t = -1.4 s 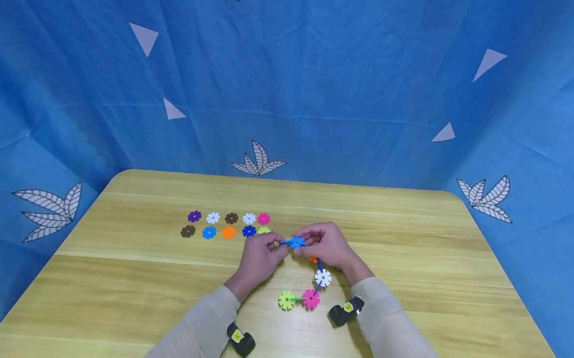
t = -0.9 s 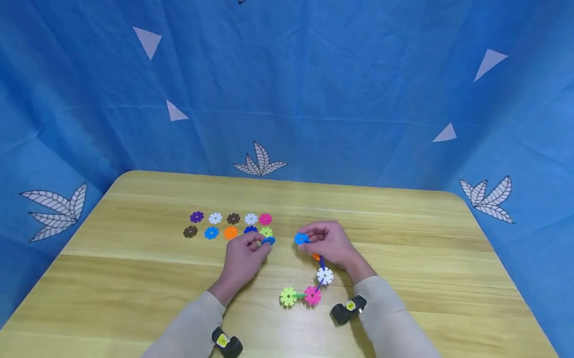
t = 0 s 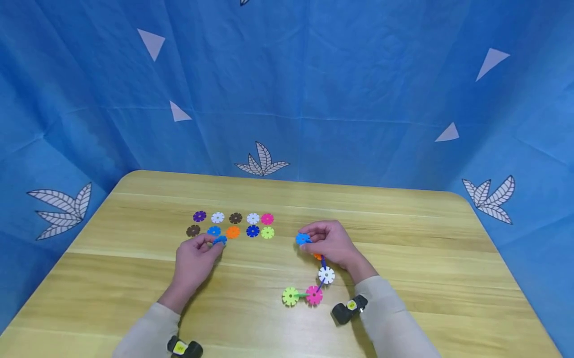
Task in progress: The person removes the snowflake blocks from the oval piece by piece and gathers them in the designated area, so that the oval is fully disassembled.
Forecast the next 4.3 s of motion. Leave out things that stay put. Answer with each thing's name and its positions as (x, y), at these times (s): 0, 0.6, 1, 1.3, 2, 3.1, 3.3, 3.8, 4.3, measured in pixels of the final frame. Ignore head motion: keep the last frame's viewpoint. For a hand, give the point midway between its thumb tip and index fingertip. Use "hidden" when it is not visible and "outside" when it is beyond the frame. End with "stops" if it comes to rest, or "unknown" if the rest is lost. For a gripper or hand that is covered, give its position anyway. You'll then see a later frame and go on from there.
light blue snowflake block: (220, 240) (195, 247) (185, 248) stops
light blue snowflake block: (303, 239) (303, 239) (303, 239) (303, 239) (302, 238) (293, 240) stops
orange snowflake block: (318, 257) (318, 256) (318, 256) (319, 256) (317, 255) (314, 239) stops
white snowflake block: (326, 275) (326, 275) (326, 275) (327, 275) (327, 272) (326, 260) stops
chain of multicolored snowflake blocks: (312, 295) (312, 295) (312, 295) (312, 295) (317, 292) (328, 283) stops
left hand: (225, 243) (202, 250) (190, 249) (191, 247) (216, 245) (285, 246) (295, 244) (300, 242) (300, 243)

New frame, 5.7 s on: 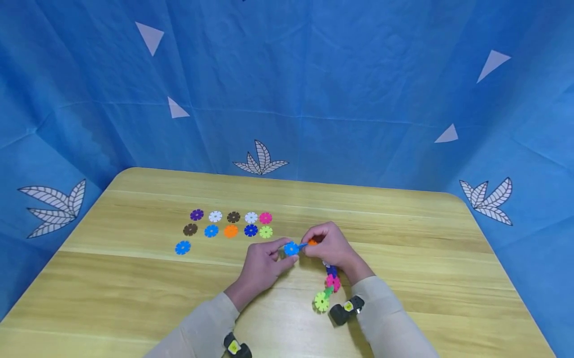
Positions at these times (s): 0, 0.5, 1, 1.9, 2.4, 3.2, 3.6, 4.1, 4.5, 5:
light blue snowflake block: (291, 249) (282, 269) (281, 267) (235, 253) (210, 248) (205, 249) stops
light blue snowflake block: (302, 246) (305, 242) (304, 241) (303, 239) (301, 234) (295, 234) (293, 237) stops
white snowflake block: (326, 264) (328, 262) (327, 261) (324, 260) (319, 258) stops
chain of multicolored snowflake blocks: (332, 284) (331, 285) (330, 284) (326, 283) (318, 280) (316, 278) (323, 272) (321, 275) stops
left hand: (294, 247) (285, 252) (286, 265) (242, 252) (216, 247) (215, 245) (240, 242) (282, 239) (294, 237) (296, 239)

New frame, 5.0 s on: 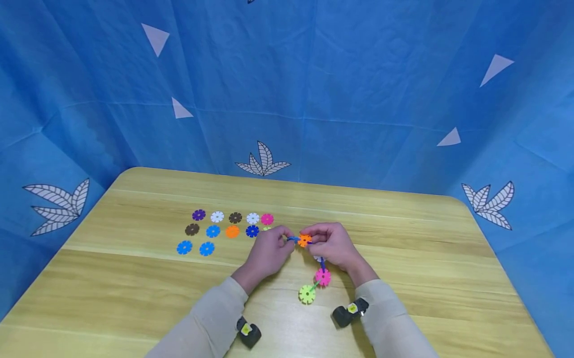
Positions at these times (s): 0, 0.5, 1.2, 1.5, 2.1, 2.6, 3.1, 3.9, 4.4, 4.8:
light blue snowflake block: (293, 239) (292, 239) (276, 241) (274, 242) (243, 243) (229, 244) stops
white snowflake block: (318, 259) (320, 260) (319, 257) (316, 254) (322, 241) (315, 256) (316, 255) (318, 242) stops
left hand: (297, 240) (297, 242) (282, 242) (279, 243) (250, 244) (234, 246) (231, 244) (249, 240) (284, 237) (300, 241)

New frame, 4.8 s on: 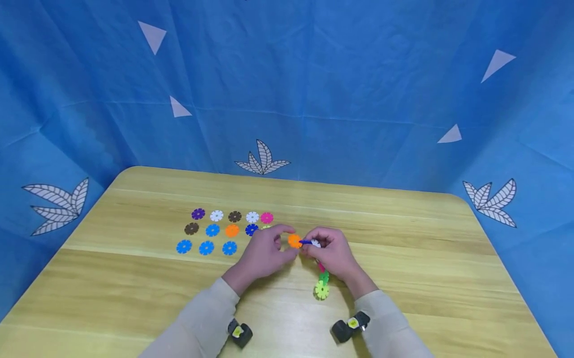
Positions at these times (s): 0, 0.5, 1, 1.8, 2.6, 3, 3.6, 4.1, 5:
orange snowflake block: (294, 241) (289, 239) (263, 239) (250, 247) stops
dark blue snowflake block: (306, 242) (306, 242) (305, 241) (305, 240) (304, 241) (303, 237) (297, 239) (292, 243) (276, 239)
white snowflake block: (316, 244) (317, 242) (316, 242) (317, 241) (316, 241) (313, 241) (307, 243) stops
left hand: (299, 240) (296, 239) (272, 239) (259, 246) (256, 246) (258, 249) (280, 249) (297, 246) (283, 241)

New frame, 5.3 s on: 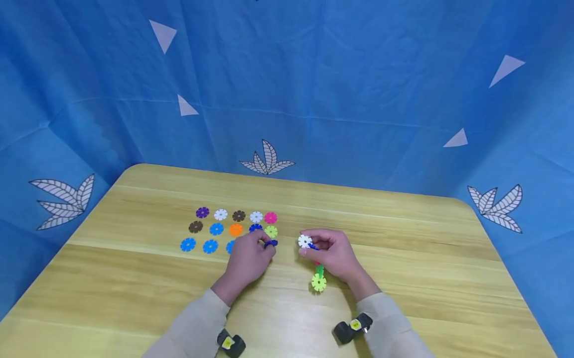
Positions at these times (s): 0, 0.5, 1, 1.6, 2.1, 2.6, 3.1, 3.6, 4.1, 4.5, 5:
white snowflake block: (305, 241) (304, 242) (305, 242) (303, 239) (298, 246) (297, 248) (298, 248) (298, 249) (257, 241) (237, 239) (207, 245)
chain of multicolored snowflake blocks: (318, 266) (319, 266) (319, 266) (320, 260) (318, 249) (318, 246) (318, 247) (318, 246) stops
left hand: (276, 245) (273, 248) (274, 247) (282, 244) (298, 245) (302, 249) (302, 250) (302, 250) (263, 242) (243, 241) (213, 246)

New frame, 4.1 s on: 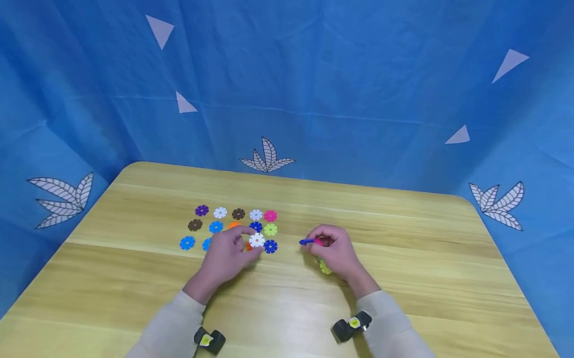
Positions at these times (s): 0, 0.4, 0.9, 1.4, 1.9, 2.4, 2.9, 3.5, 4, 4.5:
white snowflake block: (257, 240) (236, 238) (206, 244) (186, 253) (179, 258) stops
left hand: (263, 241) (243, 239) (213, 244) (194, 251) (188, 258) (186, 259) (189, 251) (229, 235) (266, 228) (293, 234)

